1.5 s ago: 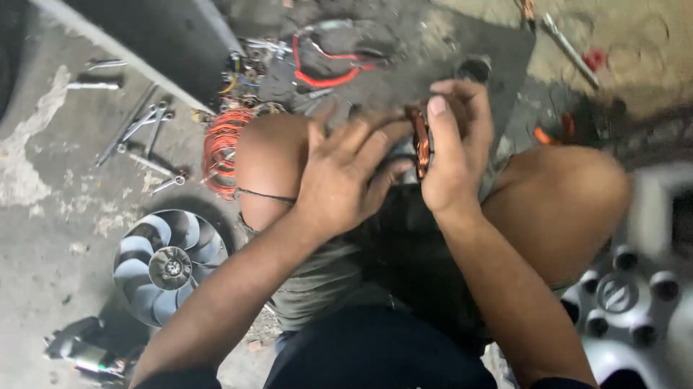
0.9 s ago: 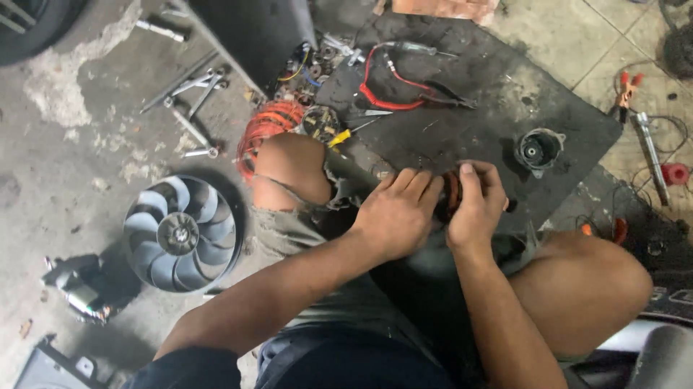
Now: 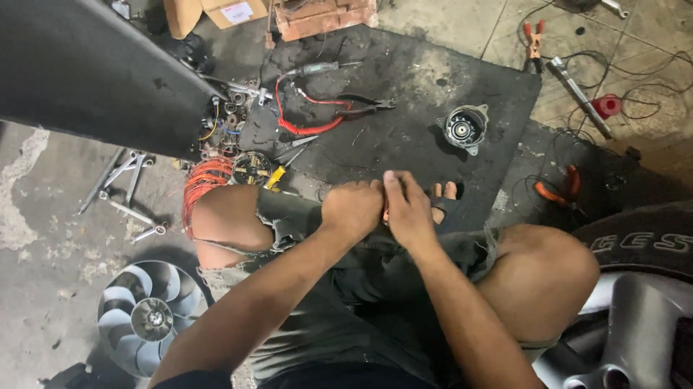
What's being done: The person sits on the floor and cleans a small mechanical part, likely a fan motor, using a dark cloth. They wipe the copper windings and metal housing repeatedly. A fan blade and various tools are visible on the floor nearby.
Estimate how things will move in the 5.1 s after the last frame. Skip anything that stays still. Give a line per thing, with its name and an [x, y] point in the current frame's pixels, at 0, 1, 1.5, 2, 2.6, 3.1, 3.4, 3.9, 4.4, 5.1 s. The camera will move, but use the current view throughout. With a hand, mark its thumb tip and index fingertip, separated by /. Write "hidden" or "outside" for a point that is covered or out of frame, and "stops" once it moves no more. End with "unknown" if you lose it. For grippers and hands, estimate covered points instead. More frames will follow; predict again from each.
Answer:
copper-wound motor armature: [386, 212] [381, 212] [382, 206] [385, 222] [383, 228] [383, 231] [377, 231] [385, 230] [394, 218] [378, 229]
small dark abrasive cloth: hidden hidden hidden hidden hidden hidden hidden hidden [363, 220] [342, 218]
left hand: [373, 195]/[369, 196] [377, 228]/[369, 228] [374, 227]/[365, 225] [371, 228]/[360, 239] [369, 229]/[360, 238] [369, 218]/[367, 228] [373, 244]/[367, 251] [371, 243]/[361, 244] [382, 240]/[357, 219] [360, 216]/[339, 195]
right hand: [389, 171]/[384, 185] [376, 204]/[375, 187] [383, 199]/[377, 191] [397, 194]/[384, 209] [394, 201]/[386, 226] [386, 204]/[371, 237] [374, 238]/[375, 213] [387, 233]/[382, 211] [399, 215]/[391, 193] [398, 199]/[375, 203]

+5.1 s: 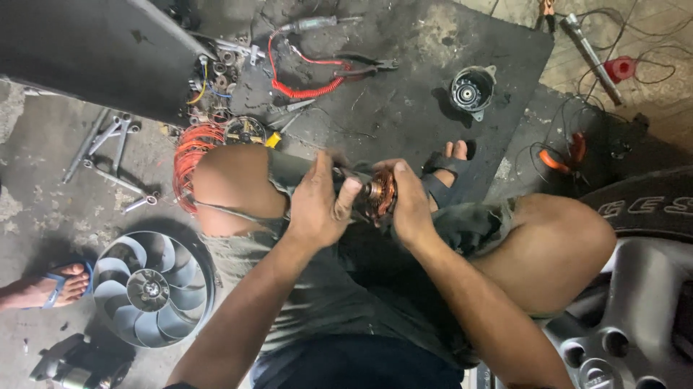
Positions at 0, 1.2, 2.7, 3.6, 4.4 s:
copper-wound motor armature: [380, 194] [397, 249] [359, 280] [391, 239] [365, 201]
small dark abrasive cloth: [343, 182] [364, 234] [341, 266] [382, 229] hidden
left hand: [363, 179]/[339, 158] [369, 236]/[364, 206] [346, 287]/[346, 270] [377, 249]/[387, 221] [346, 209]/[347, 206]
right hand: [401, 163]/[376, 168] [379, 242]/[394, 220] [383, 263]/[355, 252] [409, 215]/[388, 219] [386, 258]/[405, 227]

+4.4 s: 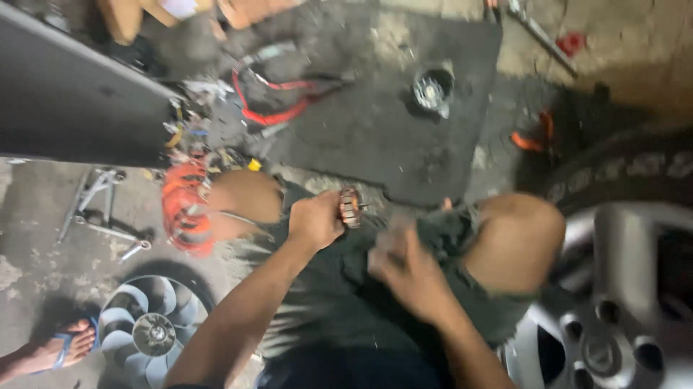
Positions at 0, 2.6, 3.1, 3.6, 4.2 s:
copper-wound motor armature: [350, 209] [352, 194] [356, 200] [367, 221] [378, 218]
left hand: [334, 219]/[334, 216] [340, 206]/[337, 204] [343, 211]/[340, 207] [362, 222]/[356, 225] [361, 220]/[357, 210]
right hand: [373, 259]/[389, 227] [407, 280]/[379, 300] [365, 213]/[386, 175] [373, 196]/[372, 198] [386, 183]/[380, 191]

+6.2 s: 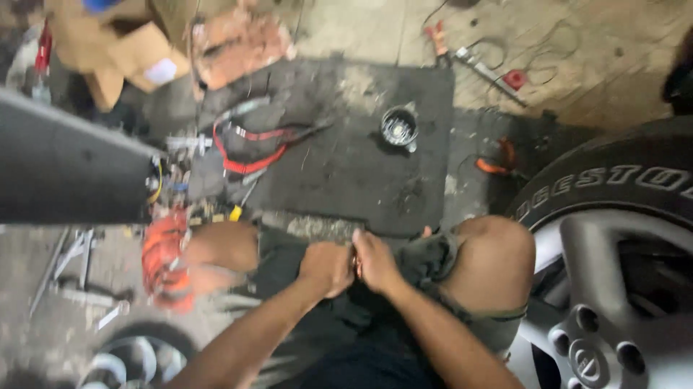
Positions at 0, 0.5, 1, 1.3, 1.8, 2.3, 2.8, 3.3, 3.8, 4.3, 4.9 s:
copper-wound motor armature: [356, 264] [355, 254] [348, 251] [352, 246] [350, 264] [359, 251] [358, 265] [347, 255] [358, 242] [353, 241] [349, 241]
left hand: [348, 268]/[337, 273] [345, 254]/[342, 251] [351, 271]/[345, 266] [346, 258]/[338, 271] [351, 281]/[352, 280] [350, 272]/[346, 270] [348, 272]/[341, 272] [343, 275]/[336, 275] [357, 255]/[340, 237] [351, 254]/[336, 227] [339, 255]/[337, 231]
right hand: [358, 232]/[356, 254] [353, 222]/[351, 251] [331, 251]/[335, 252] [347, 246]/[354, 257] [341, 261]/[339, 258] [353, 242]/[360, 254] [356, 246]/[357, 253] [346, 256]/[341, 235] [359, 215]/[361, 216] [357, 217]/[348, 245] [353, 219]/[344, 240]

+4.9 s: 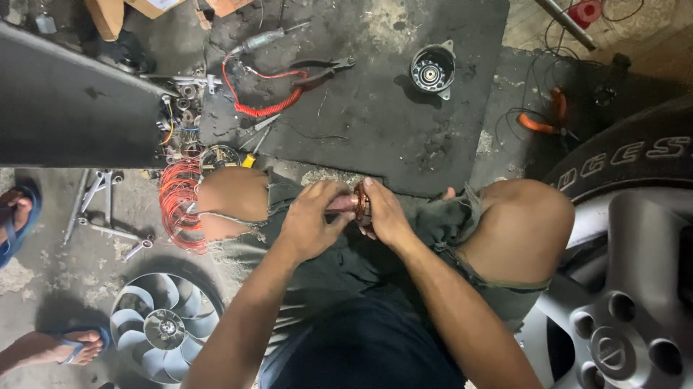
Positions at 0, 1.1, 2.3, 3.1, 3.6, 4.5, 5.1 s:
copper-wound motor armature: [362, 203] [359, 222] [355, 216] [363, 219] [362, 213] [360, 201] [368, 202]
left hand: [350, 217]/[349, 192] [352, 233]/[350, 215] [346, 226]/[338, 232] [353, 210]/[348, 210] [356, 222]/[348, 230] [352, 220]/[345, 224] [350, 224]/[345, 195]
right hand: [367, 180]/[356, 201] [358, 200]/[357, 214] [346, 201]/[349, 197] [362, 191]/[360, 212] [363, 194]/[365, 190] [361, 201]/[358, 194] [379, 176]/[370, 189]

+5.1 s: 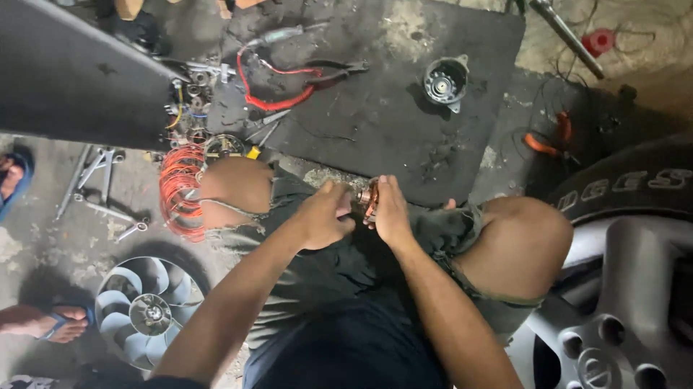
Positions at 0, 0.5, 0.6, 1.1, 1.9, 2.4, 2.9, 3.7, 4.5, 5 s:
copper-wound motor armature: [370, 202] [317, 230] [285, 238] [246, 247] [250, 238] [249, 245] [255, 240] [255, 244] [244, 248] [253, 256]
small dark abrasive cloth: [346, 203] [248, 228] [227, 245] [235, 267] [231, 241] [236, 263] [196, 254] [234, 245] [231, 251] [228, 270]
left hand: [351, 222]/[348, 193] [278, 232]/[248, 207] [259, 244]/[236, 225] [245, 258]/[237, 268] [239, 230]/[237, 232] [242, 251]/[242, 258] [207, 237]/[214, 241] [240, 236]/[236, 235] [234, 238]/[235, 244] [239, 260]/[233, 265]
right hand: [384, 178]/[373, 190] [320, 207]/[313, 210] [284, 218]/[279, 219] [246, 235]/[246, 214] [248, 236]/[247, 216] [250, 236]/[244, 223] [258, 234]/[252, 215] [248, 251]/[255, 224] [257, 255]/[249, 219] [254, 262]/[251, 237]

